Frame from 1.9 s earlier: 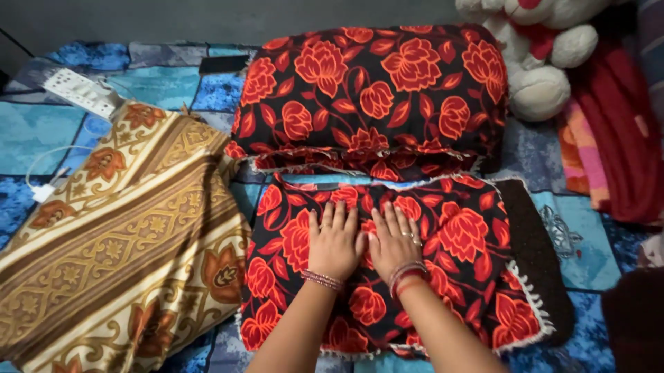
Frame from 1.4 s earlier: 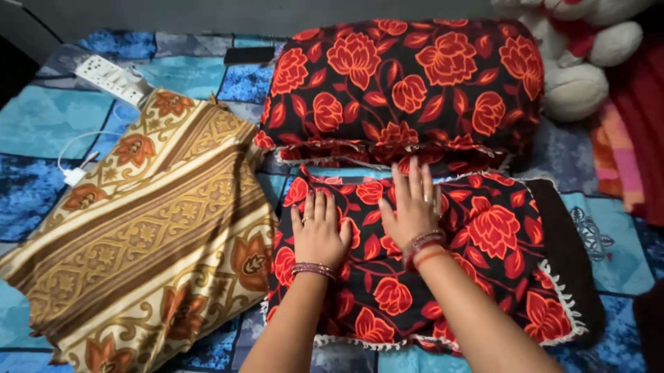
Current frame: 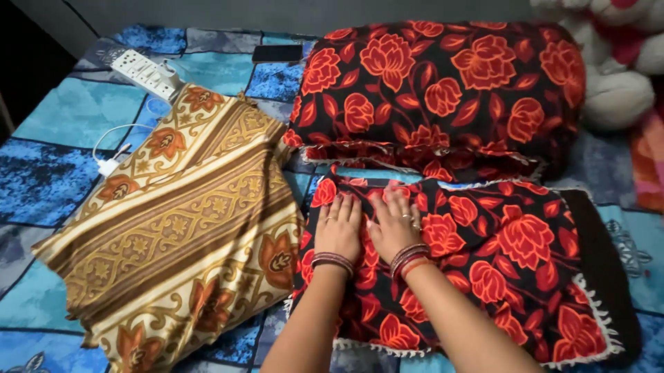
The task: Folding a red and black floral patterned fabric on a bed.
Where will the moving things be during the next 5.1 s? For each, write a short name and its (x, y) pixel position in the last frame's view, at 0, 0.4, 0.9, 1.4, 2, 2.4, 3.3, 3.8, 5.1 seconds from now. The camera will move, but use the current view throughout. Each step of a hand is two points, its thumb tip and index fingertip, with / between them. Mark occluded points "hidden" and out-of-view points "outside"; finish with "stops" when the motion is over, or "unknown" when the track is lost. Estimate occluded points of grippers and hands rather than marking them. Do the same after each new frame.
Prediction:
red and black floral cover over a thin dark brown cushion: (451, 269) (440, 271) (435, 271) (435, 270) (433, 274) (447, 280) (439, 270) (444, 275) (436, 274)
left hand: (358, 222)/(355, 198) (352, 223)/(352, 201) (432, 228)/(425, 189) (420, 239)/(412, 211) (418, 228)/(385, 189) (431, 237)/(397, 186) (435, 316)/(399, 252) (399, 256)/(393, 232) (395, 256)/(393, 246)
right hand: (372, 229)/(374, 202) (377, 252)/(380, 221) (446, 238)/(447, 224) (454, 249)/(459, 220) (436, 238)/(438, 203) (453, 233)/(461, 212) (433, 258)/(434, 237) (437, 228)/(439, 189) (411, 265)/(410, 239)

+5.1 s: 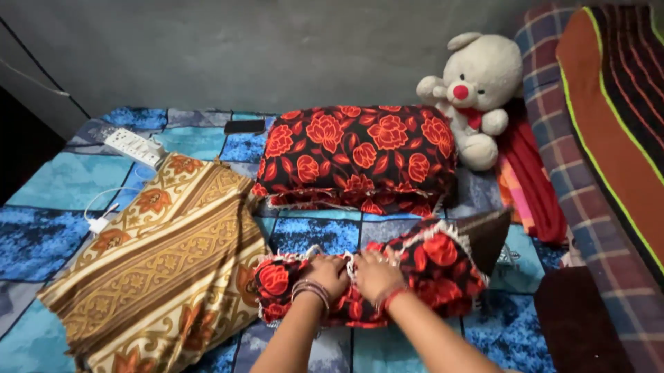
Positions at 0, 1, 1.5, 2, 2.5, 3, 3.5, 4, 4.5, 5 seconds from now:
red and black floral cover over a thin dark brown cushion: (379, 280) (392, 283) (389, 289) (390, 273) (383, 269) (382, 271) (378, 265) (379, 269) (380, 278) (382, 259)
left hand: (348, 270)/(346, 264) (309, 278)/(298, 267) (319, 281)/(314, 261) (315, 254)/(306, 239) (314, 253)/(309, 242) (324, 246)/(319, 242) (313, 242)/(307, 242) (314, 256)/(307, 258) (310, 268)/(302, 251) (314, 218)/(307, 209)
right hand: (359, 275)/(358, 255) (346, 259)/(353, 228) (327, 281)/(333, 257) (324, 263)/(330, 231) (324, 266)/(325, 253) (334, 266)/(337, 250) (330, 254)/(338, 244) (323, 261)/(326, 241) (322, 265)/(325, 255) (323, 197)/(340, 211)

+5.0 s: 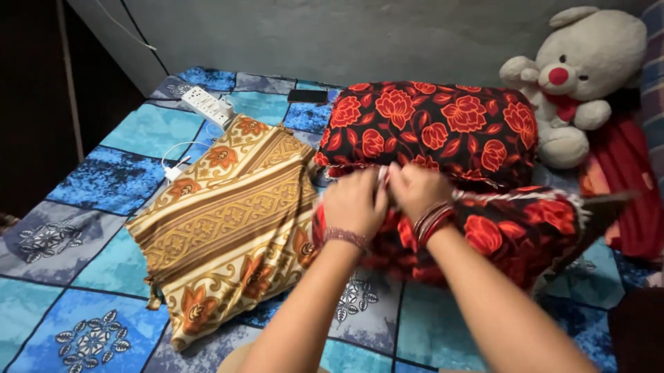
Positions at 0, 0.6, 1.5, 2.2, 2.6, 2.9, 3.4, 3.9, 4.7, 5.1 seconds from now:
red and black floral cover over a thin dark brown cushion: (446, 236) (401, 274) (396, 271) (396, 267) (392, 266) (389, 272) (388, 275) (391, 265) stops
left hand: (383, 186)/(376, 176) (331, 216)/(318, 196) (334, 222)/(324, 201) (335, 219)/(326, 200) (335, 220)/(325, 200) (333, 223)/(323, 203) (359, 206)/(346, 186) (379, 244)/(374, 223) stops
right hand: (391, 167)/(404, 184) (351, 220)/(353, 202) (339, 238)/(345, 213) (362, 224)/(374, 202) (373, 230)/(386, 207) (382, 236)/(396, 208) (406, 218)/(426, 190) (400, 210)/(414, 182) (392, 210)/(400, 186) (404, 229)/(417, 203)

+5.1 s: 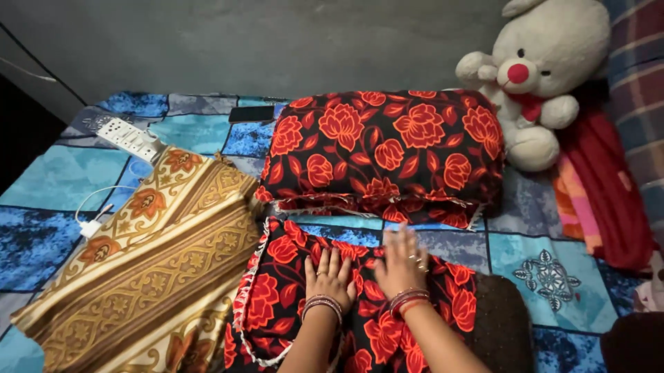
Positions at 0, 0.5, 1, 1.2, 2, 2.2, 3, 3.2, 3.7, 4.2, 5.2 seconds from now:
left hand: (354, 283)/(347, 254) (367, 266)/(350, 249) (391, 284)/(389, 248) (362, 264)/(355, 231) (308, 247)/(293, 215) (303, 256)/(284, 233) (306, 258)/(289, 233) (306, 258)/(290, 236) (339, 273)/(315, 246) (341, 259)/(318, 236) (338, 248)/(314, 236)
right hand: (378, 261)/(390, 228) (409, 250)/(431, 216) (403, 277)/(417, 242) (378, 297)/(388, 259) (339, 266)/(353, 230) (322, 263)/(335, 228) (320, 280)/(331, 250) (347, 246)/(371, 217) (363, 271)/(378, 241) (373, 290)/(393, 263) (365, 269)/(375, 244)

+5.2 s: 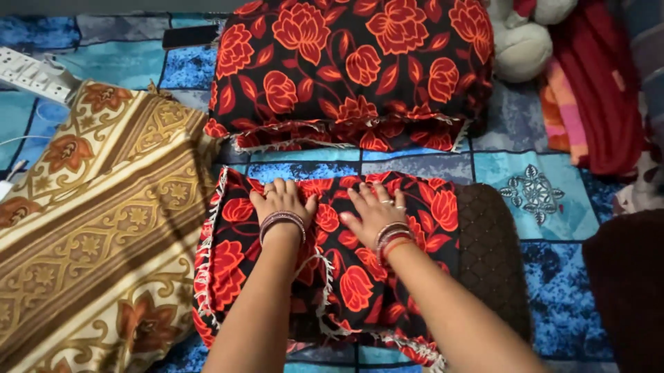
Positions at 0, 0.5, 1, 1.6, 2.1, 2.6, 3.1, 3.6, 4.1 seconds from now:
red and black floral cover over a thin dark brown cushion: (348, 264) (354, 235) (362, 232) (360, 234) (358, 233) (355, 243) (347, 240) (344, 235) (360, 239)
left hand: (312, 197)/(284, 187) (311, 182)/(286, 171) (360, 202)/(343, 177) (358, 205)/(340, 178) (357, 201)/(342, 174) (394, 181)/(378, 147) (429, 219)/(415, 187) (479, 256)/(490, 229) (459, 226)/(436, 218)
right hand: (343, 216)/(352, 188) (379, 160)/(411, 153) (372, 195)/(381, 163) (362, 180)/(378, 142) (374, 177)/(390, 136) (408, 174)/(427, 136) (433, 190)/(441, 188) (447, 167)/(438, 155) (440, 175)/(445, 143)

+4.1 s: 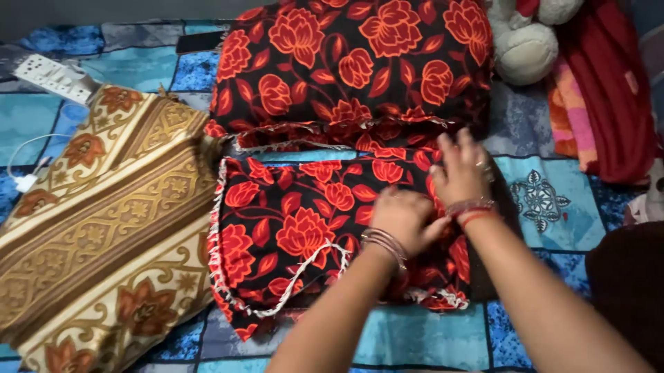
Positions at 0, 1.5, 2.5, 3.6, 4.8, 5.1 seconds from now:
red and black floral cover over a thin dark brown cushion: (351, 234) (352, 231) (368, 237) (362, 234) stops
left hand: (446, 223)/(426, 215) (346, 196)/(337, 178) (280, 196)/(266, 173) (311, 192)/(301, 166) (296, 188)/(289, 170) (303, 195)/(293, 168)
right hand: (433, 174)/(439, 142) (388, 205)/(397, 177) (293, 212)/(290, 186) (334, 200)/(340, 174) (318, 191)/(327, 155) (331, 198)/(329, 160)

